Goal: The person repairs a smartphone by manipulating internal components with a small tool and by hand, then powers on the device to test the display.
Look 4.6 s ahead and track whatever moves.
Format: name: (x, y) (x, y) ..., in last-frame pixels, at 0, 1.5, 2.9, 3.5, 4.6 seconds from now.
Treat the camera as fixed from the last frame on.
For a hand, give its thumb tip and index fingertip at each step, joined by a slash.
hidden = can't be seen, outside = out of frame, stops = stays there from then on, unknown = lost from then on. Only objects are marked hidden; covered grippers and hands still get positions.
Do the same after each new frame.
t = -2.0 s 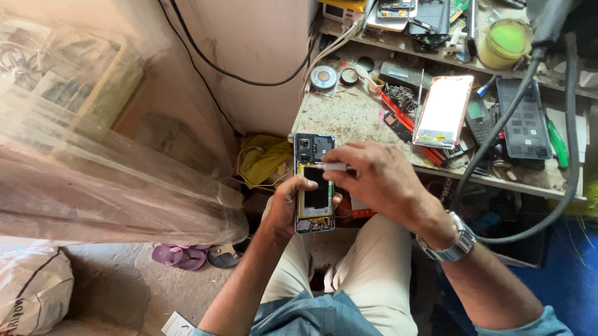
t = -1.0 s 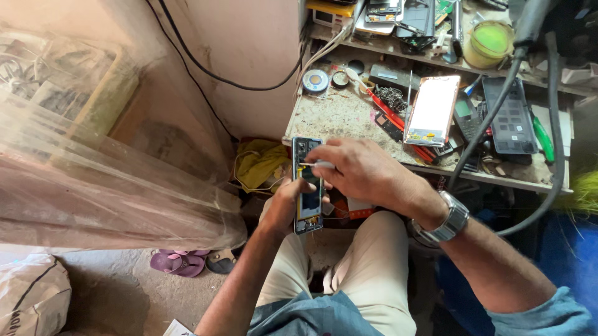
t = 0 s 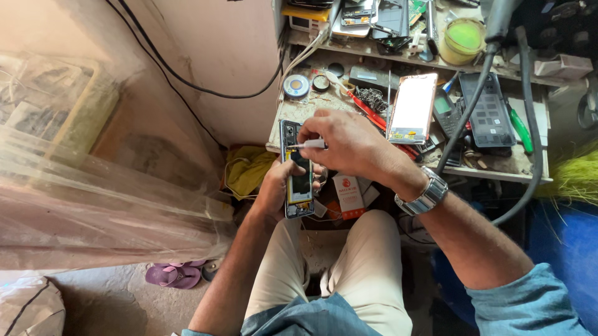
opened smartphone: (297, 170) (298, 170) (304, 174) (308, 151) (305, 151)
small gray screwdriver: (313, 144) (320, 139) (311, 135) (317, 102) (329, 100)
left hand: (297, 168)/(310, 157) (295, 170)/(316, 159) (302, 173)/(317, 160) (307, 148)/(329, 132) (304, 148)/(323, 130)
right hand: (303, 153)/(306, 141) (308, 147)/(313, 137) (294, 148)/(293, 135) (307, 110)/(307, 101) (321, 113)/(325, 104)

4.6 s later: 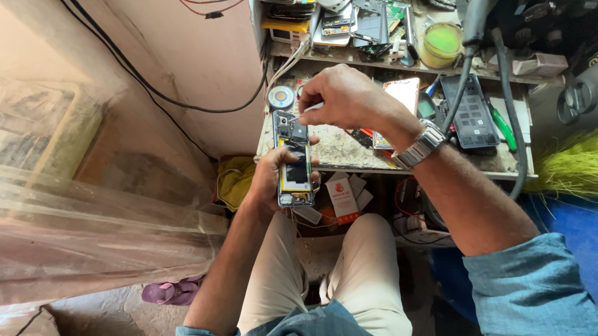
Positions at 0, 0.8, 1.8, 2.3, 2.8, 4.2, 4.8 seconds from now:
small gray screwdriver: (313, 108) (304, 125) (331, 121) (320, 122) (306, 124) (307, 119) (309, 116)
left hand: (291, 157)/(310, 138) (285, 160)/(308, 149) (278, 162)/(306, 140) (280, 167)/(308, 143) (283, 168)/(310, 145) (290, 163)/(313, 144) (292, 161)/(312, 140)
right hand: (306, 122)/(309, 112) (290, 135)/(288, 126) (326, 126)/(327, 124) (333, 117)/(321, 103) (299, 131)/(299, 120) (293, 134)/(299, 110) (295, 128)/(301, 106)

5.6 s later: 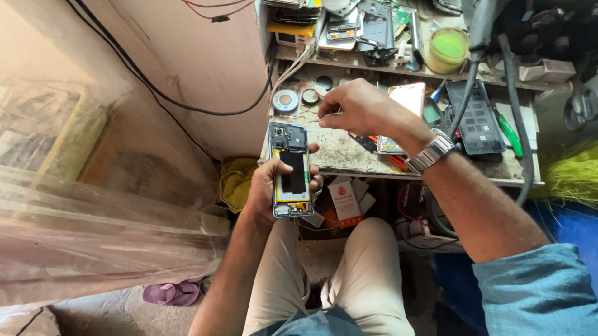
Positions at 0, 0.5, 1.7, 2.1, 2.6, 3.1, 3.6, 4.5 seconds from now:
small gray screwdriver: (332, 111) (314, 115) (313, 118) (310, 112) (316, 119) (316, 117) (337, 125) (326, 123)
left hand: (285, 168)/(309, 147) (285, 169)/(317, 145) (294, 170)/(320, 150) (296, 171)/(321, 151) (295, 171)/(320, 151) (294, 172)/(317, 151) (284, 174)/(309, 150) (283, 176)/(310, 150)
right hand: (320, 125)/(324, 116) (304, 128)/(303, 115) (301, 132)/(302, 113) (306, 119)/(311, 117) (301, 137)/(307, 112) (310, 129)/(311, 118) (338, 128)/(338, 130) (319, 133)/(316, 120)

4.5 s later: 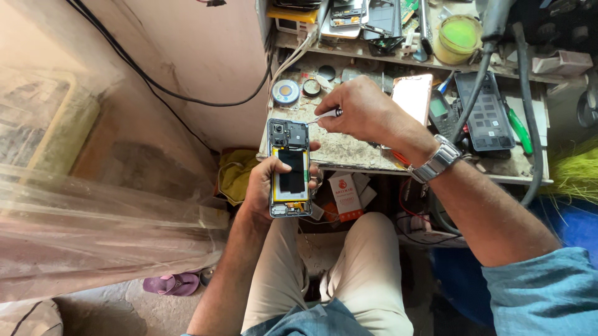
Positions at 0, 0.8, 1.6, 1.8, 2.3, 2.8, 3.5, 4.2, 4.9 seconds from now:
opened smartphone: (289, 168) (291, 168) (295, 165) (295, 164) (291, 162) (291, 162) (296, 163) stops
small gray screwdriver: (328, 115) (323, 117) (326, 106) (327, 104) (335, 108) (307, 105) (303, 106) (304, 101) (308, 102)
left hand: (282, 169)/(310, 143) (286, 170)/(315, 145) (290, 167)/(318, 142) (292, 166)/(319, 141) (288, 164)/(316, 139) (287, 163)/(315, 139) (293, 166)/(314, 142) (294, 159)/(318, 138) (296, 159)/(319, 138)
right hand: (321, 125)/(317, 111) (310, 135)/(307, 112) (320, 114)/(320, 110) (320, 112)/(325, 110) (327, 120)/(332, 109) (295, 115)/(291, 101) (288, 119)/(292, 106) (293, 110)/(294, 104) (301, 114)/(300, 100)

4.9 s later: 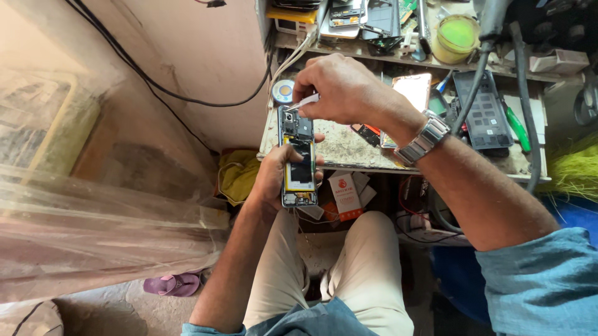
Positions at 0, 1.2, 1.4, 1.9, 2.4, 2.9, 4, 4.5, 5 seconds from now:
left hand: (296, 157)/(318, 137) (285, 157)/(314, 135) (285, 157)/(314, 137) (285, 151)/(315, 144) (287, 151)/(316, 149) (287, 150)/(318, 151) (288, 152)/(313, 149) (273, 126)/(316, 142) (278, 129)/(313, 143)
right hand: (301, 112)/(300, 99) (343, 124)/(343, 114) (323, 125)/(323, 107) (309, 145)/(294, 121) (310, 157)/(294, 109) (310, 156)/(291, 110) (297, 145)/(288, 93) (300, 139)/(279, 97) (297, 141)/(284, 98)

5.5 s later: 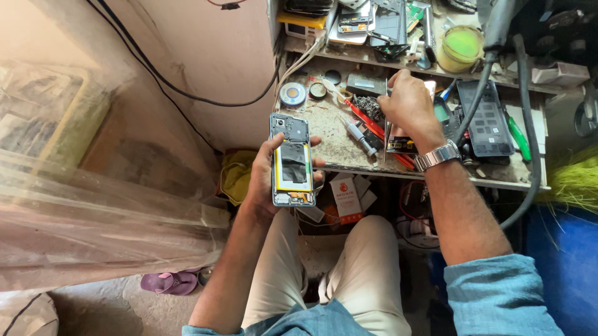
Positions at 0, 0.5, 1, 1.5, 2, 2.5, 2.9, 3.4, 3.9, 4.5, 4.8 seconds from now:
opened smartphone: (292, 161) (294, 157) (300, 151) (303, 153) (305, 152) (302, 147) (302, 145) (304, 146) (302, 150) stops
flat metal pry tool: (387, 96) (388, 69) (334, 138) (333, 141) (334, 141) (355, 121) (366, 109) (357, 126) (392, 87) (334, 136) (332, 140)
left hand: (277, 134)/(309, 132) (284, 138)/(319, 132) (289, 131)/(321, 115) (305, 146)/(313, 115) (295, 123)/(318, 117) (291, 120)/(313, 112) (295, 120)/(303, 109) (301, 122)/(299, 102) (297, 123)/(296, 104) (303, 128)/(293, 102) (305, 133)/(272, 100)
right hand: (383, 98)/(396, 83) (384, 80)/(381, 80) (334, 144)/(333, 136) (332, 145)/(330, 142) (331, 140)/(330, 141) (347, 109)/(341, 116) (363, 91)/(350, 85) (344, 125)/(338, 124) (397, 68)/(385, 64) (333, 142)/(331, 134) (331, 145)/(331, 138)

